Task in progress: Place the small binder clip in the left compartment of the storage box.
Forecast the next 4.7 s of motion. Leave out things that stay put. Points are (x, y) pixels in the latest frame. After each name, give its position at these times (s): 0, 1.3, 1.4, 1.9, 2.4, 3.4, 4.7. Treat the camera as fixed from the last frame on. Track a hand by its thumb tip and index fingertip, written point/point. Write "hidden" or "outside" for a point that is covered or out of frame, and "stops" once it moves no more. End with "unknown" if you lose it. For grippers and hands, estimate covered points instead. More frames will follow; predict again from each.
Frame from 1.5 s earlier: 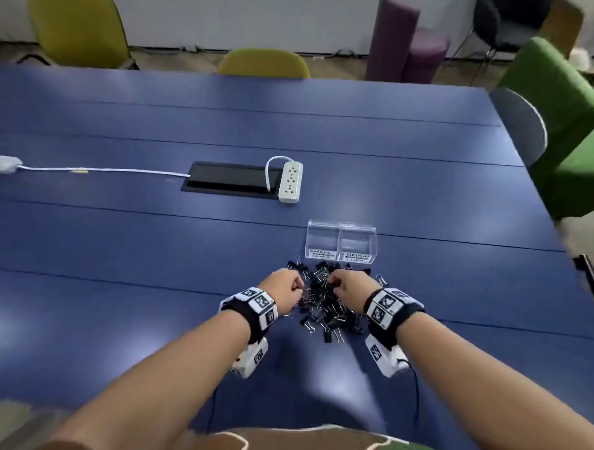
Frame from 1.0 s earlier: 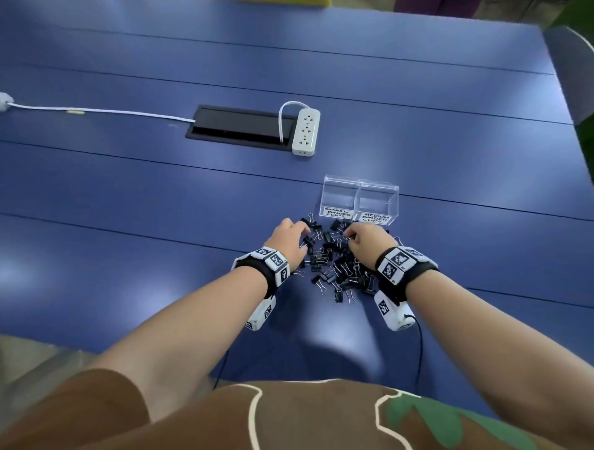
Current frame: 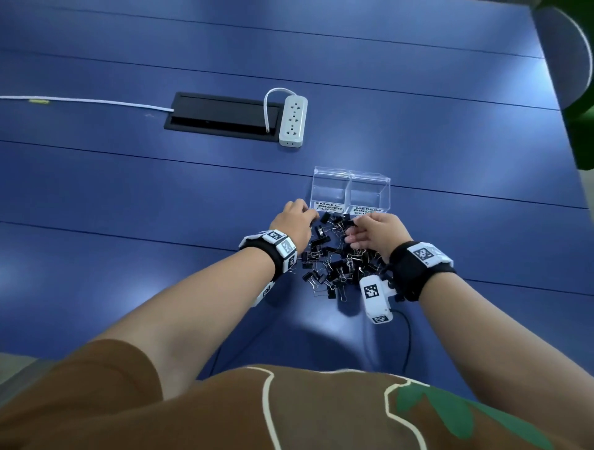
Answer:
small black binder clip: (352, 224) (335, 198) (335, 198) (335, 198) (335, 198) hidden hidden
small black binder clip: hidden (302, 231) (303, 231) (304, 232) (328, 191) hidden hidden
left hand: (305, 227)/(315, 217) (288, 218)/(303, 218) (292, 221)/(304, 227) (299, 235)/(302, 227) (327, 192)/(327, 187) (280, 237)/(290, 232) (278, 235)/(281, 236)
right hand: (356, 219)/(354, 224) (349, 234)/(343, 225) (350, 234)/(343, 225) (349, 235)/(344, 231) (347, 236)/(344, 231) (338, 200)/(335, 198) (332, 230)/(325, 229)

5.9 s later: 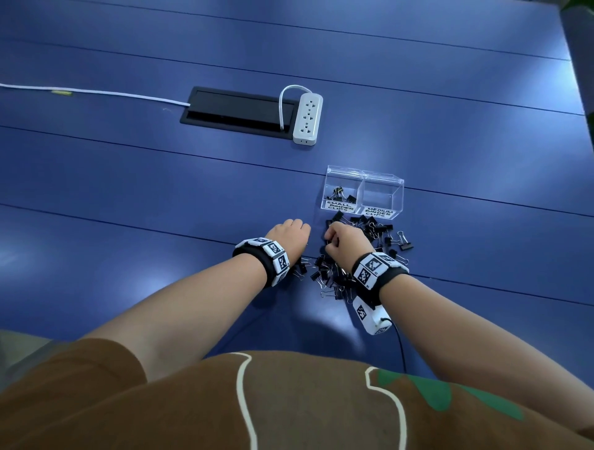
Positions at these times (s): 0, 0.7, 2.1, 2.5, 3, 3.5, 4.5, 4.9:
left hand: (297, 239)/(300, 234) (310, 241)/(308, 235) (333, 195)/(332, 192) (330, 189)/(338, 182) (288, 266)/(294, 256) (304, 266)/(303, 250) (311, 261)/(308, 254) (299, 262)/(305, 258)
right hand: (331, 245)/(328, 240) (328, 250)/(332, 242) (344, 233)/(338, 231) (369, 190)/(358, 185) (335, 224)/(325, 223) (325, 248)/(323, 246) (321, 263)/(325, 256) (329, 262)/(330, 262)

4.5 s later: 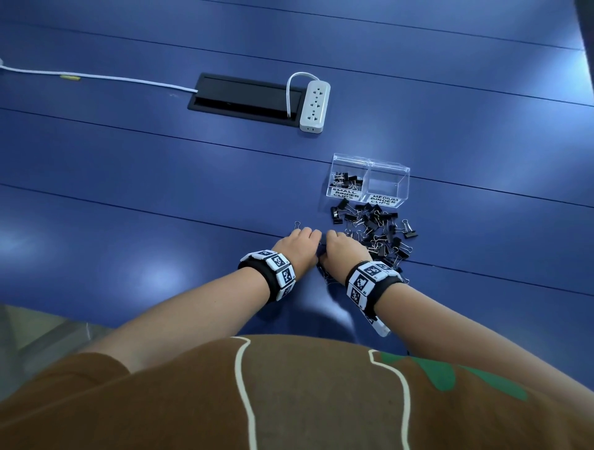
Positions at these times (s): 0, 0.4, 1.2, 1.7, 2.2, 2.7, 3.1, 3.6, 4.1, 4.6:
small black binder clip: hidden hidden hidden hidden hidden hidden (290, 250) (291, 249) (316, 224) (354, 177)
small black binder clip: hidden hidden hidden hidden hidden hidden (329, 261) (339, 211) (352, 172) hidden
left hand: (316, 247)/(313, 240) (304, 247)/(310, 243) (334, 182)/(341, 181) (338, 197)/(347, 193) (317, 268)/(324, 260) (300, 250)/(304, 244) (280, 248)/(287, 239) (288, 252)/(286, 244) (311, 223)/(314, 221) (345, 178)/(352, 178)
right hand: (325, 249)/(329, 242) (333, 247)/(335, 248) (366, 185)/(358, 188) (353, 250)/(349, 248) (337, 274)/(334, 267) (339, 236)/(341, 246) (333, 265)/(329, 254) (338, 214)/(343, 214) (354, 173)/(351, 174) (369, 249)/(367, 244)

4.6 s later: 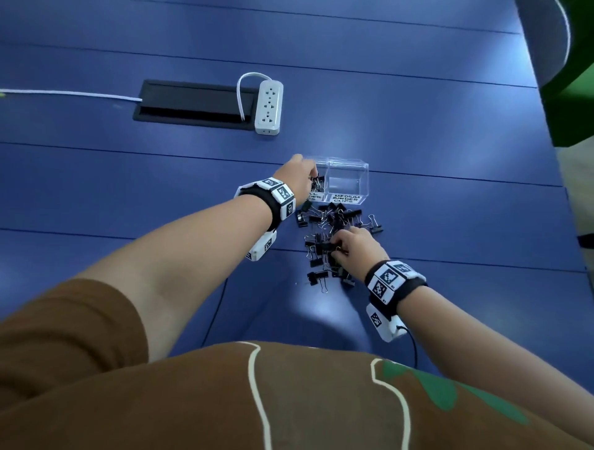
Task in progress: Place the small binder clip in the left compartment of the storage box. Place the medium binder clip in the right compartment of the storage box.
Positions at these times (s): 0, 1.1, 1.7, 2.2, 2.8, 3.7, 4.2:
left hand: (304, 181)/(311, 179) (309, 250)/(303, 242) (291, 221)/(300, 221) (292, 228)/(299, 219) (307, 219)/(300, 217) (315, 228)/(318, 222) (312, 275)/(308, 265)
right hand: (335, 250)/(333, 245) (342, 211)/(335, 213) (327, 238)/(337, 241) (317, 245)/(329, 247) (322, 170)/(319, 166) (338, 245)/(335, 243) (331, 286)/(341, 270)

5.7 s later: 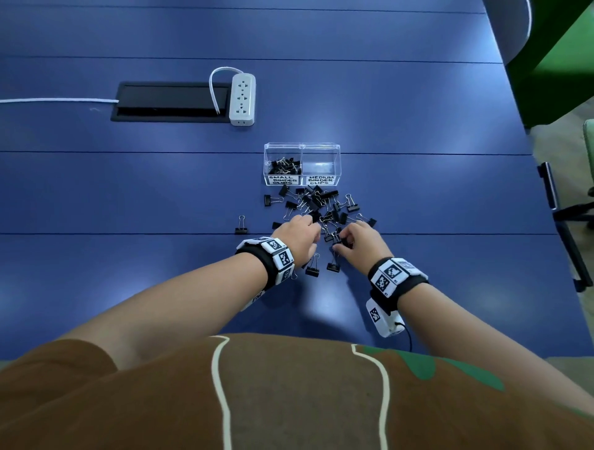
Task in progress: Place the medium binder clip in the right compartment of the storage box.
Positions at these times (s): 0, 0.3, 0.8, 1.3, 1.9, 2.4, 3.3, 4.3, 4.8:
small black binder clip: hidden hidden hidden (326, 236) (315, 176) (301, 168) hidden hidden hidden
left hand: (315, 243)/(314, 238) (326, 243)/(327, 231) (318, 237)/(318, 231) (303, 211)/(301, 211) (283, 158)/(284, 157) (288, 218)/(297, 205) (292, 214)/(302, 196) (287, 211)/(300, 199) (288, 223)/(293, 212)
right hand: (335, 246)/(343, 239) (339, 244)/(340, 241) (345, 243)/(339, 233) (330, 241)/(329, 240) (322, 180)/(325, 181) (307, 168)/(304, 174) (321, 201)/(310, 196) (342, 189)/(331, 193) (317, 203)/(319, 196)

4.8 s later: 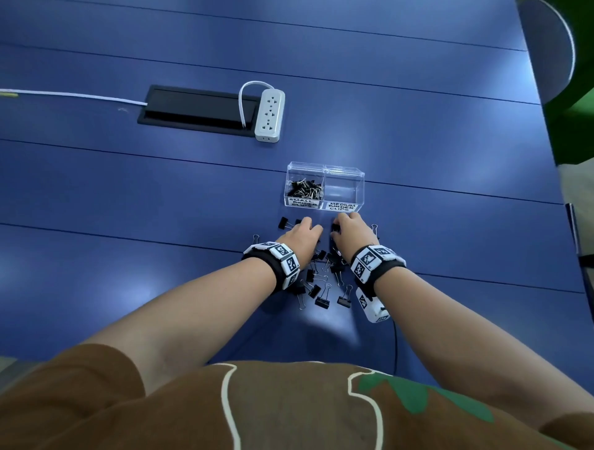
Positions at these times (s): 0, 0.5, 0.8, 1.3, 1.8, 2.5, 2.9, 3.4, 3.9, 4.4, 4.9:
small black binder clip: (335, 227) (321, 185) hidden hidden hidden hidden hidden hidden hidden hidden hidden
small black binder clip: hidden (311, 235) (305, 193) hidden hidden hidden hidden hidden hidden hidden hidden
small black binder clip: hidden hidden hidden hidden hidden (348, 222) (348, 222) (348, 222) (334, 224) (315, 183) hidden
left hand: (303, 249)/(309, 238) (306, 242)/(306, 233) (302, 200)/(304, 193) (310, 192)/(315, 181) (317, 256)/(316, 247) (318, 231)/(317, 231) (331, 236)/(326, 230) (320, 202)/(316, 204) (305, 176)/(310, 174) (310, 267)/(315, 258) (307, 241)/(307, 228)
right hand: (335, 232)/(337, 224) (321, 187)/(316, 184) (330, 183)/(318, 174) (361, 255)/(350, 250) (349, 242)/(339, 239) (364, 226)/(359, 223) (386, 228)/(380, 229) (364, 231)/(366, 228) (333, 228)/(339, 228) (317, 187)/(316, 179) (374, 259)/(363, 262)

